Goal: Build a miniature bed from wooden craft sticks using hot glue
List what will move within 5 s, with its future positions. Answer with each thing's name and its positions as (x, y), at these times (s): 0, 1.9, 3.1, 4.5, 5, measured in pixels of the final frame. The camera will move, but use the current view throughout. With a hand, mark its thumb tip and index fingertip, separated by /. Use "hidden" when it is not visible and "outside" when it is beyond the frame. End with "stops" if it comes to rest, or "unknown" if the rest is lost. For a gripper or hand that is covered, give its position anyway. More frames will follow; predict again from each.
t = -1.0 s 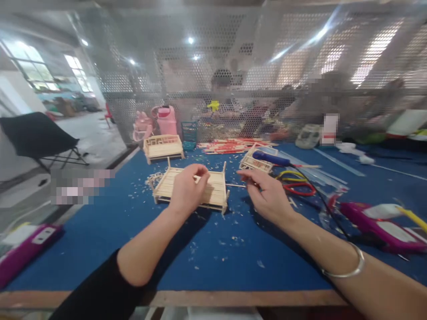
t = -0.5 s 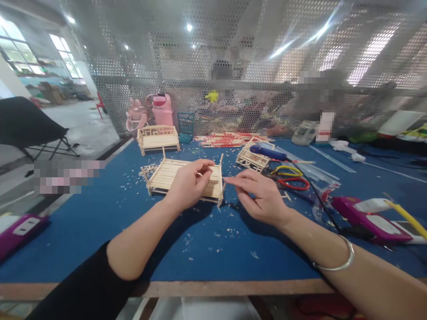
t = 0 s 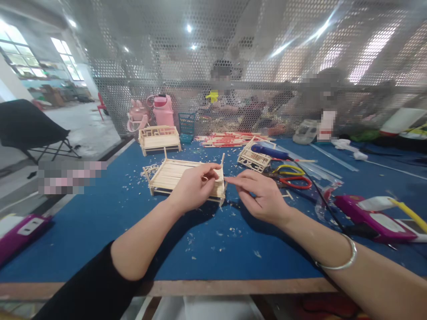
blue hot glue gun: (270, 152) (266, 139) (253, 227) (255, 229) (257, 224)
left hand: (213, 180)/(222, 169) (209, 185)/(219, 166) (210, 185)/(221, 170) (228, 187)/(230, 178) (228, 186)/(230, 182)
right hand: (240, 187)/(223, 183) (264, 147)/(264, 140) (271, 237)/(253, 220) (275, 238)/(258, 221) (273, 233)/(256, 218)

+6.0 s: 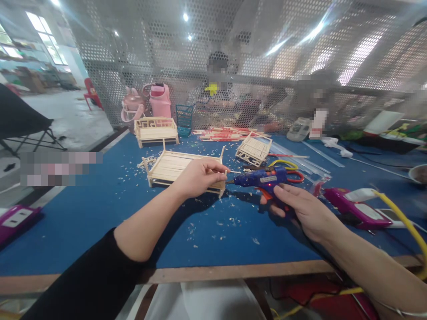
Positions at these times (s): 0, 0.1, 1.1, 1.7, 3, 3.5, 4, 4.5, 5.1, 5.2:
blue hot glue gun: (264, 180) (271, 179) (263, 132) (267, 140) stops
left hand: (227, 177)/(229, 175) (227, 178)/(229, 175) (209, 162)/(214, 155) (196, 162)/(205, 151) (201, 165)/(210, 156) (201, 166)/(210, 157) (201, 165)/(209, 157) (212, 169)/(220, 164) (208, 166)/(221, 161) (218, 167)/(226, 165)
right hand: (271, 185)/(267, 201) (279, 185)/(273, 198) (269, 140)/(258, 131) (214, 176)/(210, 174) (225, 180)/(229, 186) (224, 179)/(229, 185) (224, 179)/(228, 185) stops

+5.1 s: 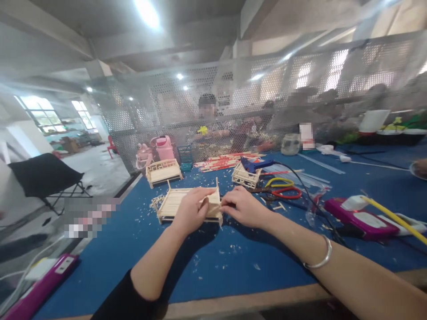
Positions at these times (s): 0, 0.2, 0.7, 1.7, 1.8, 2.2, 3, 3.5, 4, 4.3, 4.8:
left hand: (206, 199)/(217, 193) (213, 200)/(220, 197) (226, 201)/(225, 204) (226, 207)/(223, 203) (225, 208)/(222, 203) (225, 209)/(223, 205) (226, 209)/(224, 205) (224, 209)/(224, 188) (224, 208)/(213, 176) stops
right hand: (219, 209)/(223, 212) (220, 208)/(224, 213) (226, 203)/(225, 206) (231, 206)/(220, 204) (230, 206)/(221, 204) (231, 203)/(223, 203) (231, 203)/(224, 204) (231, 203)/(224, 202) (230, 202)/(220, 207) stops

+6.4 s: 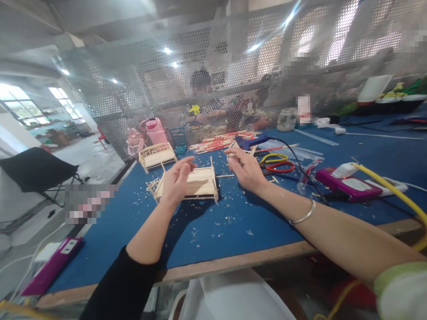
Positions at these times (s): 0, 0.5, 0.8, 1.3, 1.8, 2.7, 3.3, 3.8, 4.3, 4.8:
left hand: (190, 163)/(195, 160) (199, 182)/(207, 180) (201, 185)/(208, 181) (204, 189)/(211, 189) (208, 198)/(210, 192) (207, 190)/(213, 187) (198, 183)/(205, 177) (165, 202)/(152, 184) (157, 210)/(132, 192) (213, 184)/(213, 191)
right hand: (229, 160)/(223, 155) (218, 182)/(213, 180) (212, 186)/(213, 190) (212, 184)/(215, 190) (216, 188)/(218, 191) (215, 186)/(222, 189) (221, 170)/(219, 173) (228, 196)/(220, 198) (229, 195)/(217, 196) (228, 190)/(219, 192)

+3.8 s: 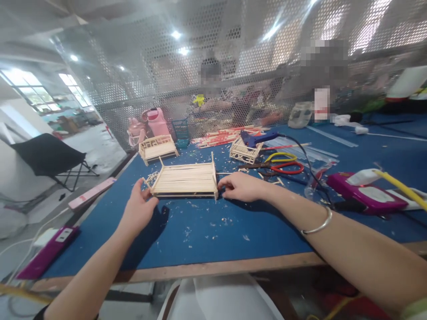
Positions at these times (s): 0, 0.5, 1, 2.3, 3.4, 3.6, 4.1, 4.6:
left hand: (160, 198)/(148, 178) (149, 207)/(124, 187) (210, 183)/(211, 189) (210, 203)/(209, 198) (231, 225)/(224, 233) stops
right hand: (227, 195)/(218, 197) (228, 194)/(215, 194) (227, 189)/(218, 190) (214, 184)/(215, 187) (218, 185)/(218, 190) stops

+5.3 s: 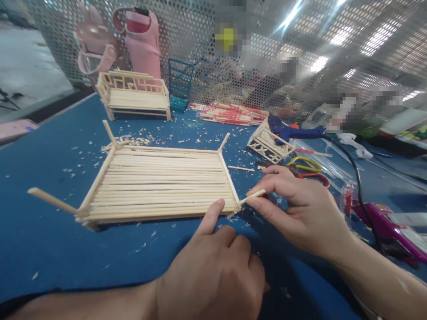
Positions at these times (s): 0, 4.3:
right hand: (250, 195)/(252, 205) (268, 205)/(259, 206)

